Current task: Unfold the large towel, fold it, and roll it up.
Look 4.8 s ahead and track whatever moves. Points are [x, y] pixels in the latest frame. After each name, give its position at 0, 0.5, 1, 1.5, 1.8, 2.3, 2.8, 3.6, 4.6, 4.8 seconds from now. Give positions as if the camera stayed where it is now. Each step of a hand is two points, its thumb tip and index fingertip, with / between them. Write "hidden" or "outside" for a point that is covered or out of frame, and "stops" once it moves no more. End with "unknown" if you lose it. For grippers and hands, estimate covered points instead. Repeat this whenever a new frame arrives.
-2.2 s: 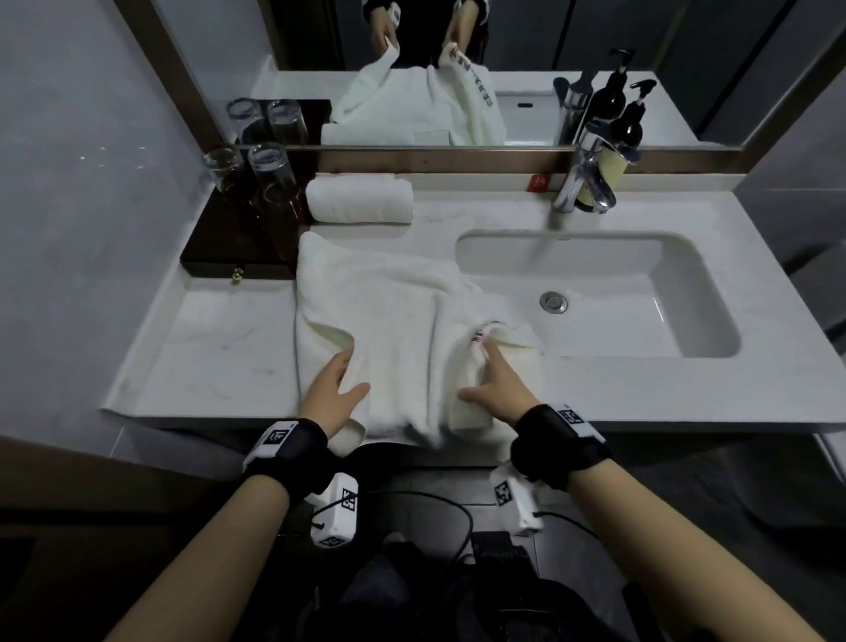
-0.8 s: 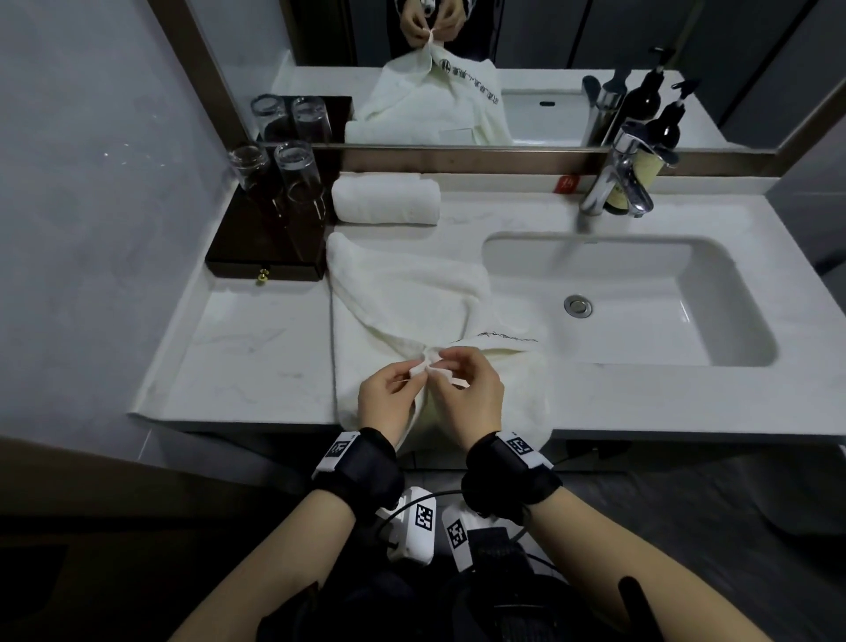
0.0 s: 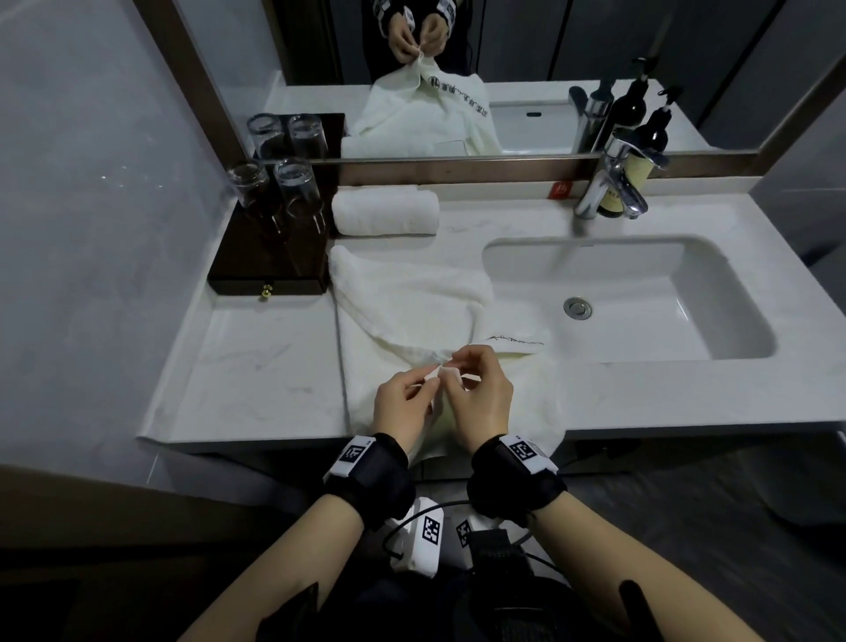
large white towel with red lettering: [431, 340] [432, 340] [433, 342] [433, 342] [437, 341] [432, 332] [424, 297] [428, 173] [415, 335] [414, 335]
left hand: [433, 381]/[436, 366] [427, 377]/[442, 359] [433, 379]/[444, 367] [437, 383]/[432, 366] [412, 336]/[410, 330] [326, 274]/[341, 260] [289, 245]/[307, 236] [263, 144]/[280, 126] [313, 407]/[314, 402] [309, 408]/[306, 406]
right hand: [448, 372]/[454, 358] [436, 384]/[443, 365] [442, 384]/[442, 364] [435, 391]/[439, 378] [462, 404]/[460, 381] [523, 434]/[525, 411] [540, 322]/[530, 288] [576, 164]/[569, 103] [520, 398]/[519, 397] [529, 402]/[534, 397]

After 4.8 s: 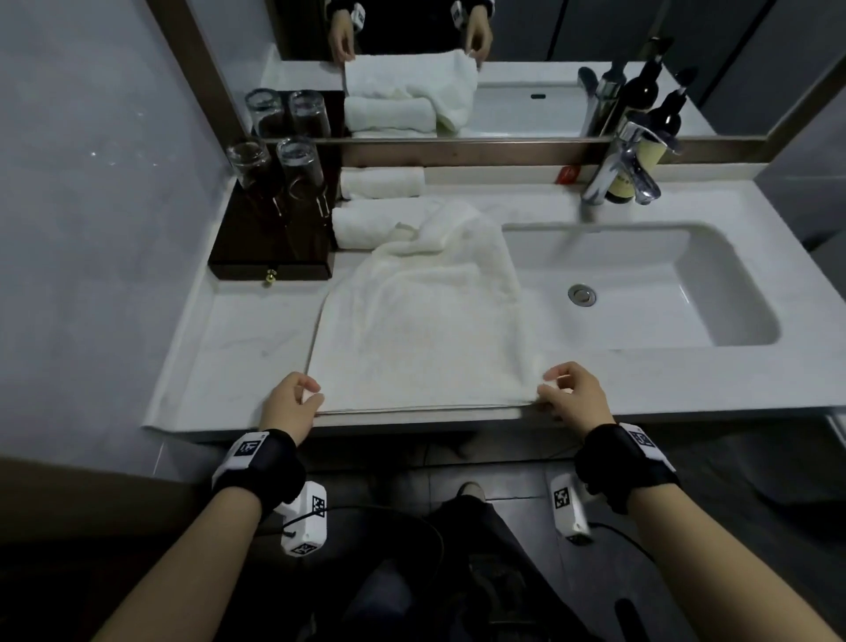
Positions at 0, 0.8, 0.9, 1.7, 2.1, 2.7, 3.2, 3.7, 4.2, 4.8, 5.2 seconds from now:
large white towel with red lettering: [426, 322] [428, 328] [428, 328] [431, 353] stops
thick rolled white towel: [379, 224] [379, 224] [379, 224] [389, 220] [390, 216] [393, 194] [391, 187] [395, 186] [400, 184] stops
left hand: [319, 396]/[317, 394] [329, 369]/[321, 346] [342, 343]/[336, 324] [376, 244]/[380, 236] [384, 242]/[393, 232] [370, 213]/[386, 188] [362, 198]/[382, 177] [374, 188]/[384, 185] [368, 190]/[381, 185] [374, 188]/[386, 190] [385, 183]/[393, 180]
right hand: [541, 388]/[547, 384] [533, 344]/[534, 341] [519, 318]/[516, 316] [436, 248]/[426, 238] [429, 267]/[439, 269] [432, 217]/[415, 187] [433, 205]/[418, 181] [427, 185]/[420, 176] [428, 199]/[420, 176] [426, 195]/[417, 173] [428, 203]/[414, 198]

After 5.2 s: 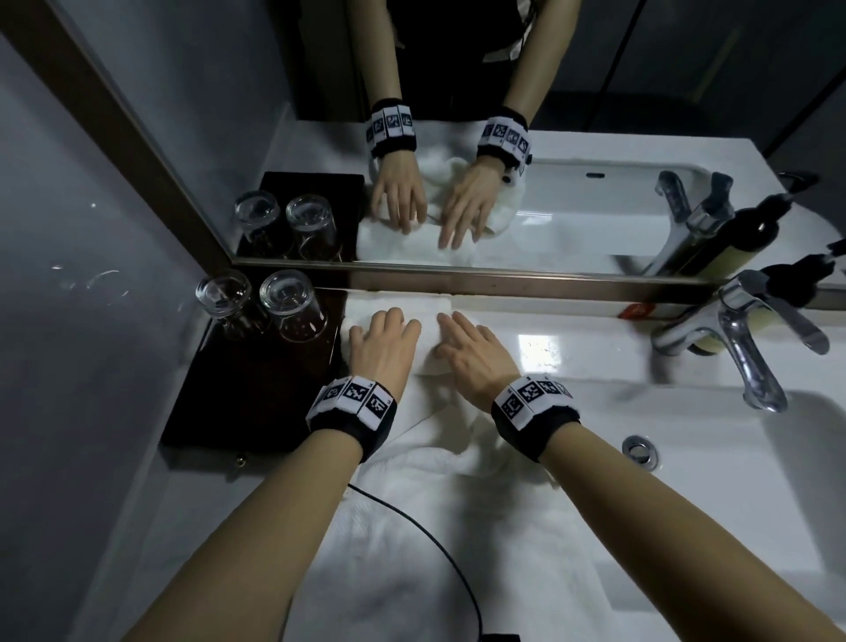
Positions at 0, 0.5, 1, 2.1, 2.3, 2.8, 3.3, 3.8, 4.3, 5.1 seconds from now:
large white towel with red lettering: [447, 523] [447, 523] [449, 538] [448, 532] [451, 555] [454, 560] [456, 566] [442, 534] [453, 544] [447, 536]
thick rolled white towel: [423, 338] [415, 355] [419, 397] stops
left hand: [399, 341]/[410, 330] [391, 372]/[414, 347] [430, 460]/[434, 436] [392, 418]/[389, 398] [445, 471]/[447, 462] [429, 456]/[437, 446] [436, 510]/[426, 492] [426, 464]/[407, 475] [457, 516]/[441, 469] [404, 435]/[385, 406]
right hand: [453, 362]/[436, 347] [454, 375]/[429, 354] [492, 460]/[471, 435] [500, 471]/[495, 430] [471, 492]/[463, 413] [528, 577]/[504, 577] [517, 548]/[488, 509] [491, 525]/[480, 517] [487, 514]/[483, 496] [499, 498]/[472, 475]

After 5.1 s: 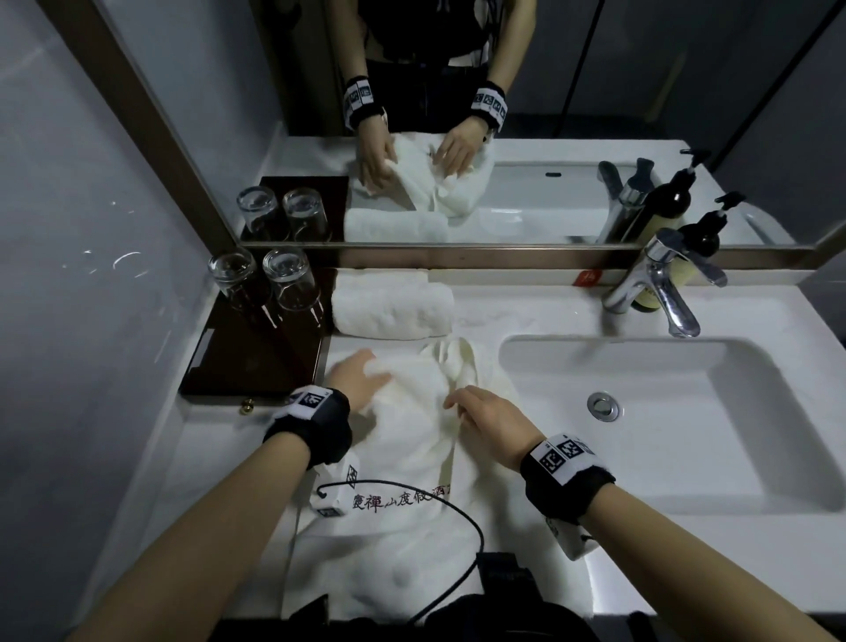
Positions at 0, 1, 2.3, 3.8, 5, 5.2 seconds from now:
large white towel with red lettering: [434, 483] [386, 469] [390, 470] [417, 423] [417, 404] [416, 402]
left hand: [389, 375]/[373, 357] [322, 346]/[312, 307] [327, 321]/[324, 306] [289, 303]/[294, 292] [282, 279]/[280, 274] [283, 278]/[284, 276]
right hand: [470, 418]/[447, 403] [337, 323]/[328, 312] [331, 308]/[339, 298] [517, 308]/[502, 303] [524, 276]/[521, 268] [519, 274]/[516, 265]

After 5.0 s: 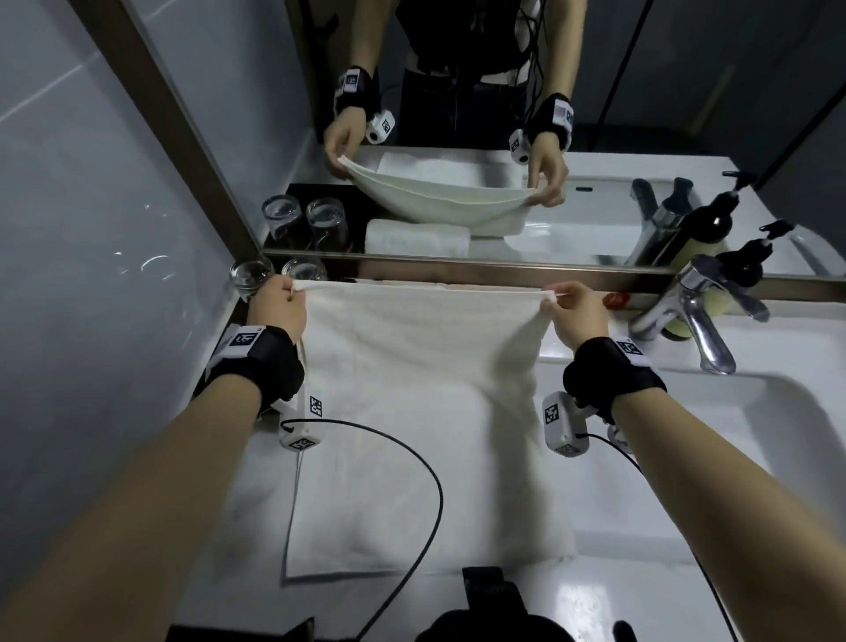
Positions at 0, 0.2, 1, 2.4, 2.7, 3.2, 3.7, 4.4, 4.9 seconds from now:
large white towel with red lettering: [426, 426] [425, 424] [420, 428] [399, 509] [395, 520] [413, 542] [430, 460] [429, 457] [436, 457]
left hand: [297, 291]/[296, 285] [299, 289]/[300, 287] [315, 434]/[302, 439] outside/[290, 618] [256, 640]/[279, 613] [274, 513]/[271, 502] [327, 388]/[318, 388] [337, 395]/[343, 371] [340, 421]/[338, 412]
right hand: [545, 299]/[543, 290] [540, 295]/[538, 285] [516, 430]/[527, 435] outside/[531, 622] outside/[536, 641] [583, 562]/[585, 584] [550, 403]/[557, 412] [524, 414]/[531, 399] [537, 383]/[543, 366]

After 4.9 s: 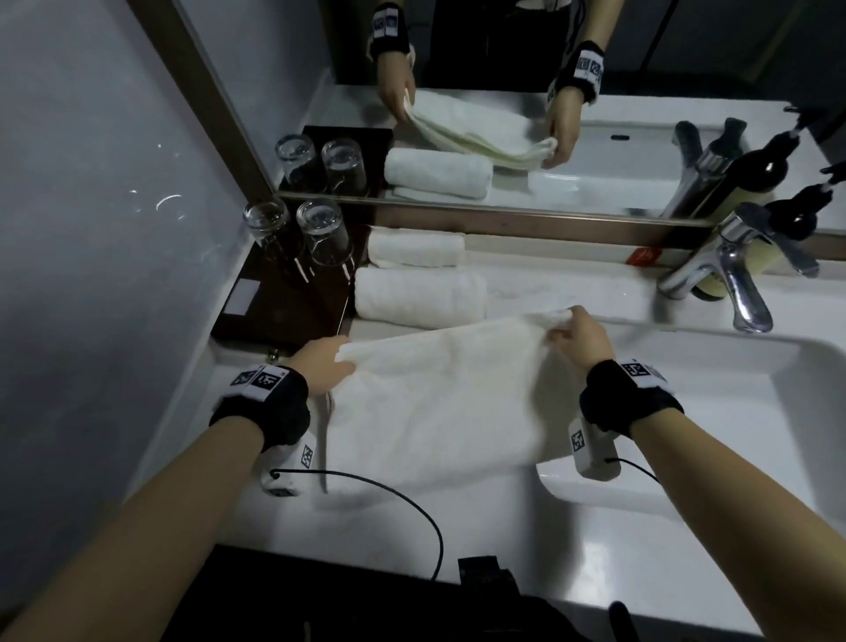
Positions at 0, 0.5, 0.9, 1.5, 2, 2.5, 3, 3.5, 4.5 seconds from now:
large white towel with red lettering: [447, 404] [420, 444] [408, 463] [419, 490] [406, 499] [413, 479] [417, 472] [426, 479] [426, 458]
left hand: [353, 364]/[351, 356] [320, 456]/[310, 461] [310, 484]/[306, 487] [319, 533]/[304, 522] [321, 495]/[308, 508] [372, 375]/[368, 348] [383, 364]/[376, 362] [426, 456]/[419, 375] [425, 497]/[417, 408]
right hand: [554, 336]/[562, 320] [479, 379]/[484, 334] [412, 470]/[407, 421] [491, 482]/[494, 429] [452, 443]/[438, 404] [467, 384]/[466, 355] [488, 377]/[490, 374] [459, 421]/[459, 372] [437, 464]/[455, 397]

